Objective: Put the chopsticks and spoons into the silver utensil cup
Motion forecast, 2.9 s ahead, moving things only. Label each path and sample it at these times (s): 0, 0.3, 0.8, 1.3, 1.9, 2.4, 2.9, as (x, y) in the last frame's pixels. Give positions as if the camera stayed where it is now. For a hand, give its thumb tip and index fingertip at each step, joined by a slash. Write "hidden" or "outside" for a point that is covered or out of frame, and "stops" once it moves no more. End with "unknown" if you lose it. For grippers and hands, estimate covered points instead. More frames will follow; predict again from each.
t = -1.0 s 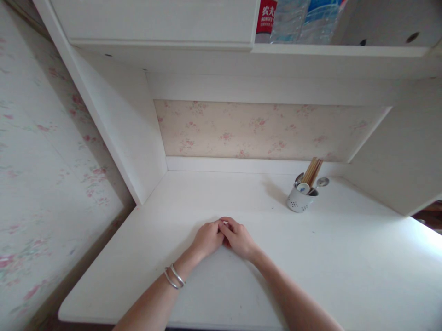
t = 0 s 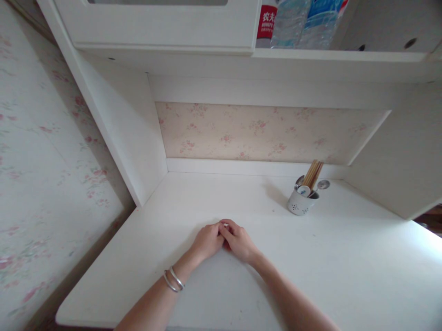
silver perforated utensil cup: (301, 200) (301, 200) (301, 200) (301, 200) (301, 200) (301, 196) (247, 210)
bunch of chopsticks and spoons: (311, 180) (311, 180) (311, 180) (311, 180) (311, 180) (303, 177) (223, 196)
left hand: (222, 233)/(228, 231) (222, 233)/(228, 233) (222, 233)/(228, 234) (222, 233)/(227, 234) (229, 230)/(228, 236) (228, 217)/(229, 222) (204, 184)/(208, 182)
right hand: (221, 226)/(218, 225) (221, 226)/(219, 223) (221, 226)/(219, 224) (221, 227)/(218, 225) (298, 202)/(321, 209) (287, 197)/(304, 195) (248, 226)/(245, 207)

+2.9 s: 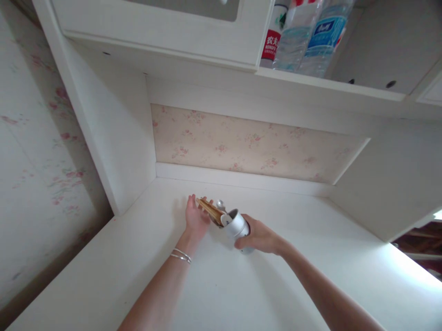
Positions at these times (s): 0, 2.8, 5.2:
silver perforated utensil cup: (239, 231) (229, 245) (233, 233)
bunch of chopsticks and spoons: (215, 213) (202, 203) (185, 190)
left hand: (194, 196)/(199, 193) (201, 177)/(198, 180) (196, 176)/(187, 180)
right hand: (238, 246)/(236, 224) (227, 246)/(220, 240) (232, 243)/(222, 236)

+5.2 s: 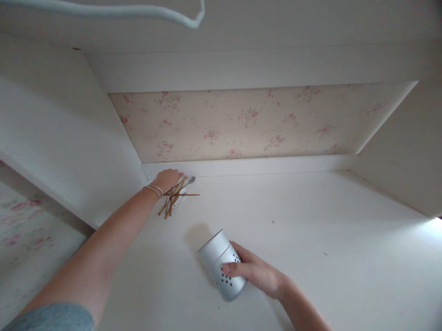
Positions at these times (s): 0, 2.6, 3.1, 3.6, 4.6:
silver perforated utensil cup: (222, 266) (204, 186) stops
bunch of chopsticks and spoons: (175, 193) (157, 209) stops
left hand: (186, 174)/(178, 179) (210, 255)/(200, 268) (209, 256)/(201, 268) (209, 257)/(203, 269) (202, 251)/(208, 257)

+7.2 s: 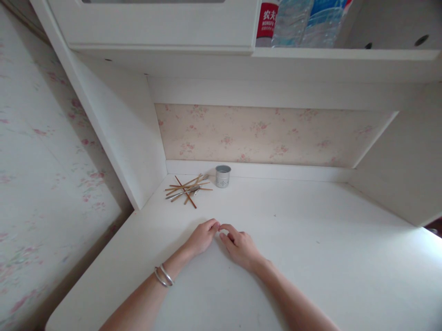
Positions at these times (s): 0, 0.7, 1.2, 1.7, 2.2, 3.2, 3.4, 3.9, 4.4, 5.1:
bunch of chopsticks and spoons: (187, 189) (187, 189) (187, 189) (187, 189) (187, 189) (189, 189) (188, 198) (183, 223) (181, 227) (182, 227)
left hand: (220, 222)/(220, 233) (220, 222)/(221, 232) (221, 223)/(222, 233) (221, 223)/(221, 233) (220, 223)/(221, 233) (208, 181)/(204, 177) unknown
right hand: (223, 234)/(219, 229) (223, 235)/(219, 230) (223, 236)/(219, 231) (223, 236)/(219, 231) (224, 236)/(219, 231) (223, 236)/(221, 243) (224, 237)/(222, 244) (223, 239)/(221, 244) (221, 196)/(223, 189) (227, 175)/(228, 175)

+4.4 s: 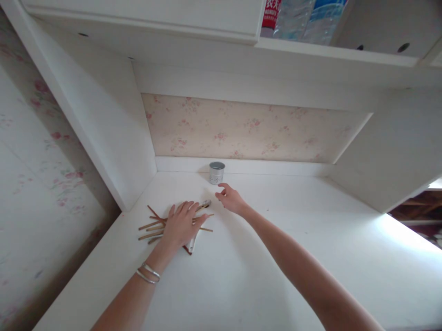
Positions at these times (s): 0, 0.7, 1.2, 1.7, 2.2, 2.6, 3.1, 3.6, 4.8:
silver perforated utensil cup: (217, 173) (219, 175) (229, 206) (231, 214) stops
light wooden chopstick: hidden (179, 225) (179, 225) (179, 225) (179, 225) (179, 225) (182, 221) (190, 204) (234, 188)
left hand: (205, 217)/(200, 205) (228, 263)/(230, 263) (231, 263)/(229, 268) (232, 261)/(229, 266) (236, 267)/(234, 273) (185, 217)/(186, 219) (184, 220)/(183, 223) (189, 209)/(189, 208) (233, 192)/(232, 193)
right hand: (217, 194)/(218, 186) (222, 172)/(223, 172) (239, 208)/(238, 205) (240, 221)/(237, 213) (243, 220)/(241, 207) (252, 210)/(249, 207) (248, 213)/(244, 209) (248, 213)/(243, 209) (247, 213)/(240, 212)

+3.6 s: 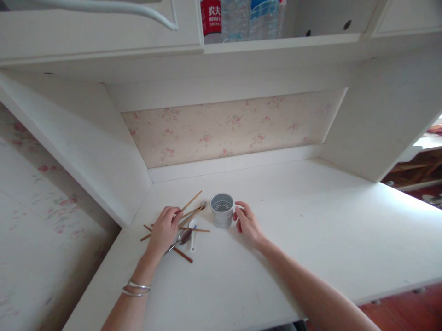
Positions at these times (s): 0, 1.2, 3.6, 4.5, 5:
light wooden chopstick: (182, 209) (219, 186) (208, 189) stops
light wooden chopstick: hidden (166, 240) (191, 214) (231, 174) (227, 183)
left hand: (181, 214)/(182, 213) (221, 190)/(221, 191) (238, 246)/(236, 249) (240, 244)/(236, 246) (224, 225)/(209, 212)
right hand: (237, 207)/(234, 204) (237, 207)/(232, 208) (193, 204)/(183, 199) (231, 170)/(231, 168) (227, 185)/(227, 185)

